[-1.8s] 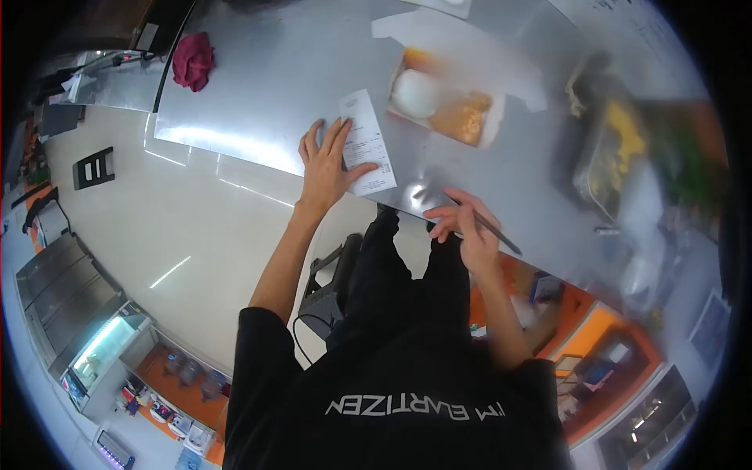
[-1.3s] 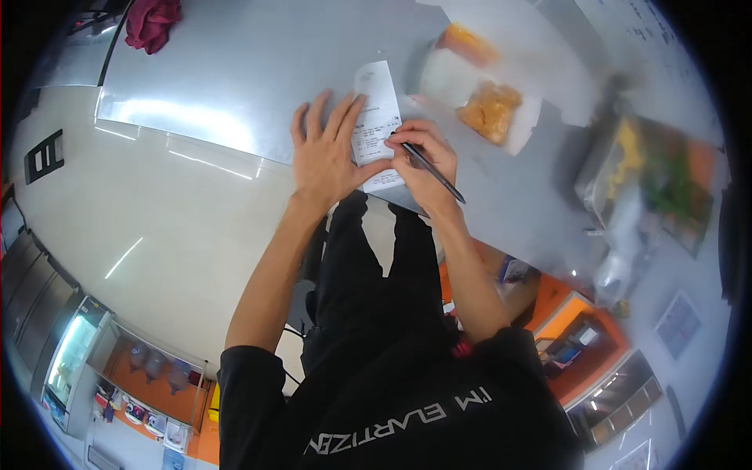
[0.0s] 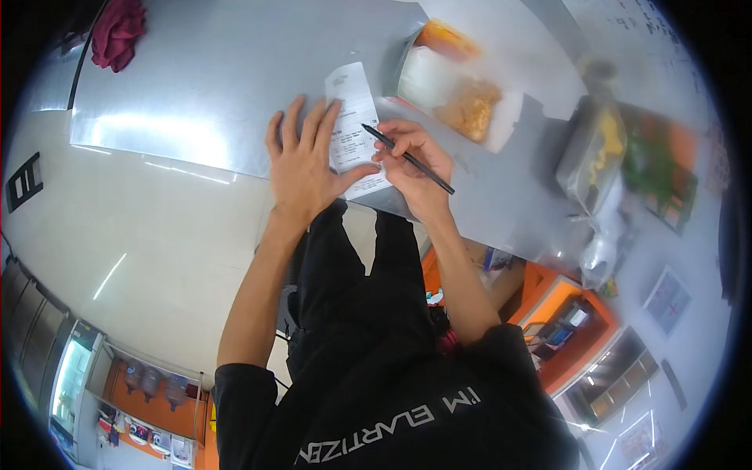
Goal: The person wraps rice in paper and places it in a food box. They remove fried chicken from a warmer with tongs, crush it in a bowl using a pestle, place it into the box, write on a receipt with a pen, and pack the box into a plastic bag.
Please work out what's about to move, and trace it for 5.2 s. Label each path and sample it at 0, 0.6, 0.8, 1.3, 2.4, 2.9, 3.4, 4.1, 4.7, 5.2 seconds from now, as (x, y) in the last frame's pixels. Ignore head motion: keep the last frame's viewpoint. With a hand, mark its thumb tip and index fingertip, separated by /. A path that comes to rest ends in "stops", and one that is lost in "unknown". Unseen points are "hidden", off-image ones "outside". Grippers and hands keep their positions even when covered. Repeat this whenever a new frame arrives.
black pen: (408, 157) (401, 158) (400, 159) (412, 156) (410, 162) (412, 164) (415, 165) (409, 169) (416, 169) (457, 170)
white paper receipt: (355, 128) (350, 126) (351, 127) (351, 130) (352, 132) (353, 132) (353, 133) (352, 131) (353, 131) (367, 144)
right hand: (381, 160)/(392, 151) (363, 151)/(367, 142) (363, 151)/(367, 142) (370, 149)/(376, 139) (367, 154)/(376, 147) (369, 157)/(379, 151) (369, 159)/(380, 154) (367, 168)/(378, 162) (373, 158)/(381, 154) (421, 183)/(432, 166)

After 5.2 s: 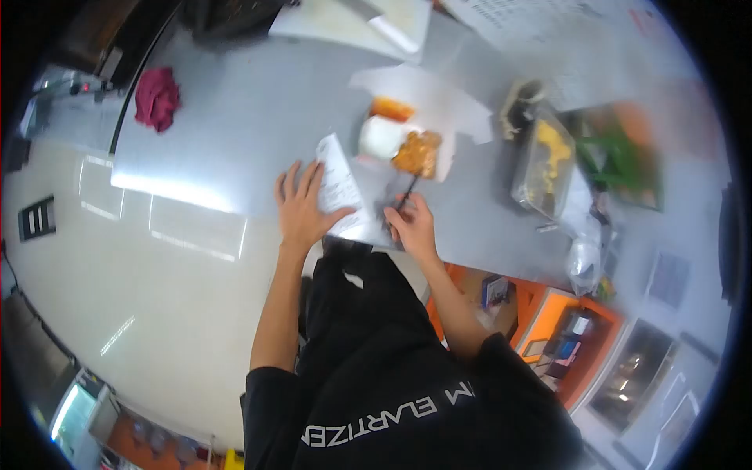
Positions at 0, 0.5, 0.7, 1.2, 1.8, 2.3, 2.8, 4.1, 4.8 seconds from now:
black pen: (407, 195) (479, 167) stops
white paper receipt: (341, 184) (452, 218) (479, 205) stops
red cardboard food box: (407, 139) (407, 139) (407, 139) (407, 139) (402, 134) (396, 139) (396, 145) (388, 145) (401, 154)
left hand: (351, 210)/(321, 165) (464, 253)/(469, 211) (493, 232)/(503, 200) (399, 96)/(394, 62) (411, 104)/(411, 88) (393, 115)/(395, 101) (396, 109)/(393, 104) (391, 136)/(376, 124) (420, 173)/(431, 131)
right hand: (386, 212)/(394, 200) (486, 226)/(476, 216) (496, 214)/(499, 209) (514, 172)/(527, 160) (473, 128)/(468, 123) (454, 160)/(461, 142) (460, 150)/(446, 155) (445, 154)/(433, 159) (418, 175)/(441, 138)

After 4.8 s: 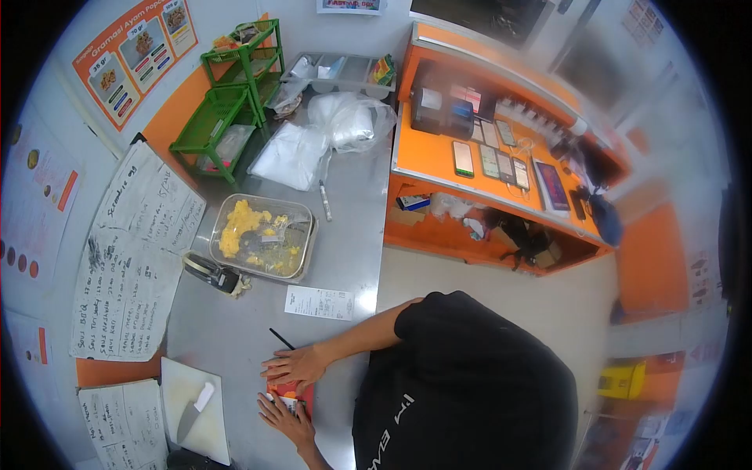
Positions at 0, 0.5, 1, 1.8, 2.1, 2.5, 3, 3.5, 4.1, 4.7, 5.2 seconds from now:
white paper receipt: (320, 303) (320, 303) (320, 303) (320, 303) (320, 303) (320, 303) (320, 303) (320, 303) (322, 298) (277, 389) (284, 390)
left hand: (300, 401)/(267, 393) (310, 412)/(274, 397) (316, 412)/(284, 397) (317, 411)/(307, 399) (316, 411)/(305, 399) (314, 403)/(299, 400) (308, 398)/(298, 399) (307, 400)/(300, 396) (332, 365)/(321, 363) (274, 389)/(258, 383) (284, 381)/(275, 372)
right hand: (302, 396)/(269, 384) (312, 393)/(287, 403) (311, 396)/(282, 400) (214, 276)/(218, 277) (224, 281)/(226, 283) (234, 296)/(235, 292) (304, 393)/(295, 383) (310, 392)/(291, 368) (331, 317)/(328, 286) (324, 184)/(315, 179) (318, 152)/(315, 154)

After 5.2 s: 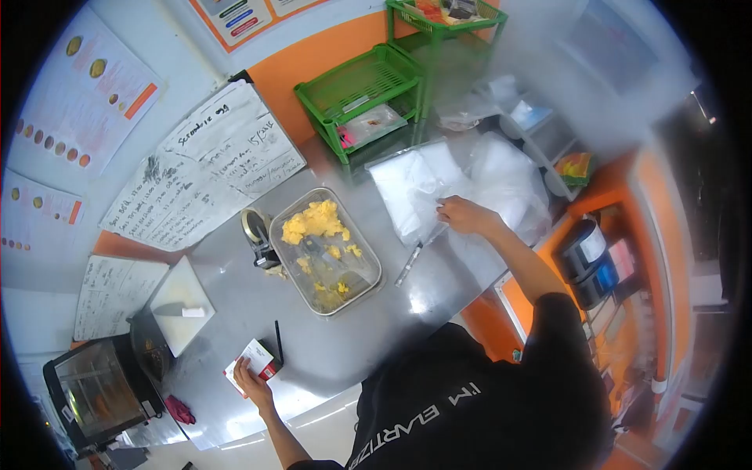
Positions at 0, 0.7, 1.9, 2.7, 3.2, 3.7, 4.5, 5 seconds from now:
clear plastic bag: (429, 200) (390, 256) (406, 312) (452, 237) (454, 213) (468, 173) (426, 257) (422, 269)
left hand: (249, 372)/(248, 361) (260, 363)/(242, 355) (375, 335)/(378, 320) (435, 241)/(421, 233) (391, 254)/(382, 222) (363, 207)/(324, 180) (408, 306)/(361, 285) (396, 314)/(354, 293)
right hand: (441, 217)/(438, 214) (387, 201)/(388, 198) (448, 301)/(476, 278) (476, 229)/(479, 226) (508, 194)/(506, 188) (533, 113)/(528, 110) (514, 115)/(518, 118) (521, 111)/(524, 110)

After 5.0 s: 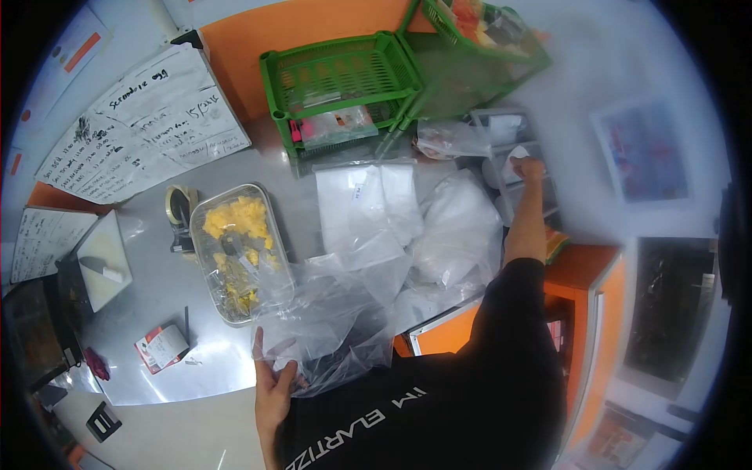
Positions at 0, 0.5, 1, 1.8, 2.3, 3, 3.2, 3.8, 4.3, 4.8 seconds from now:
white paper receipt: (165, 347) (165, 347) (165, 347) (156, 355) (156, 351) (122, 399) (112, 380) (117, 376) (109, 394) (106, 410)
red cardboard food box: (162, 348) (162, 348) (162, 348) (152, 356) (157, 350) (126, 396) (123, 384) (123, 377) (113, 396) (111, 413)
clear plastic bag: (333, 323) (334, 324) (268, 351) (115, 387) (110, 392) (120, 405) (124, 401) (107, 410) (102, 401) (103, 423)
thin plastic glove: (515, 166) (518, 164) (318, 432) hidden hidden hidden hidden hidden hidden hidden
left hand: (294, 366)/(257, 329) (297, 366)/(259, 330) (274, 404)/(216, 341) (130, 417)/(109, 403) (128, 417)/(106, 405) (139, 428)/(111, 411) (143, 418)/(115, 406) (112, 416)/(94, 428) (91, 407)/(91, 414) (109, 434)/(94, 416)
right hand: (512, 158)/(515, 158) (532, 147)/(537, 149) (295, 401)/(287, 403) (153, 380)/(144, 368) (163, 374)/(146, 359) (128, 408)/(120, 396) (125, 399)/(110, 376) (137, 390)/(122, 374) (123, 408)/(124, 391) (106, 414)/(105, 416)

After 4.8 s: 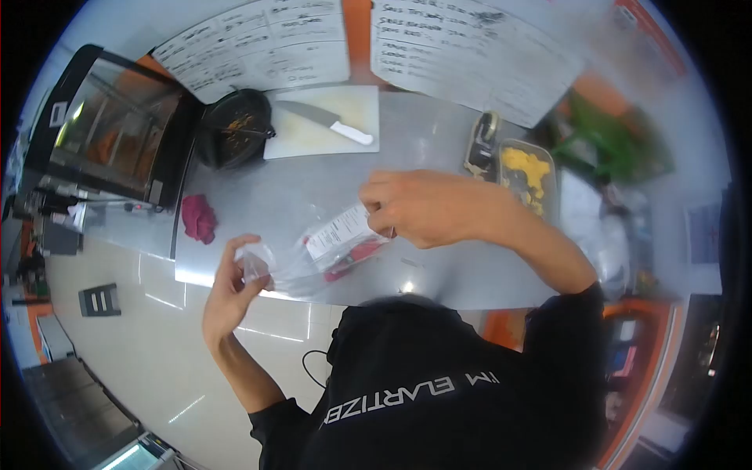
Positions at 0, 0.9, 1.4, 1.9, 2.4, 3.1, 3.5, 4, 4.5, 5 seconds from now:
white paper receipt: (340, 234) (391, 248) (408, 252) (464, 267) (533, 274) hidden hidden (520, 275) hidden hidden
red cardboard food box: (345, 243) (386, 244) (396, 263) (460, 271) (525, 289) (525, 270) (527, 269) (520, 276) (520, 279) (521, 286)
clear plastic bag: (317, 249) (380, 234) (382, 263) (483, 271) (519, 292) (516, 274) (525, 276) (522, 275) (521, 286) (523, 294)
left hand: (268, 283)/(257, 241) (378, 250)/(360, 232) (332, 253)/(327, 218) (447, 267)/(451, 243) (506, 258)/(509, 249) (516, 306)/(499, 272) (526, 280)/(510, 260) (520, 280)/(514, 269) (513, 280)/(519, 275) (509, 280)/(518, 275)
right hand: (405, 224)/(397, 228) (373, 268)/(373, 243) (372, 268)/(368, 246) (506, 249)/(508, 244) (519, 305)/(514, 292) (517, 280)/(508, 269) (533, 282)/(532, 261) (565, 202)/(564, 200) (529, 277)/(525, 266) (535, 286)/(538, 262)

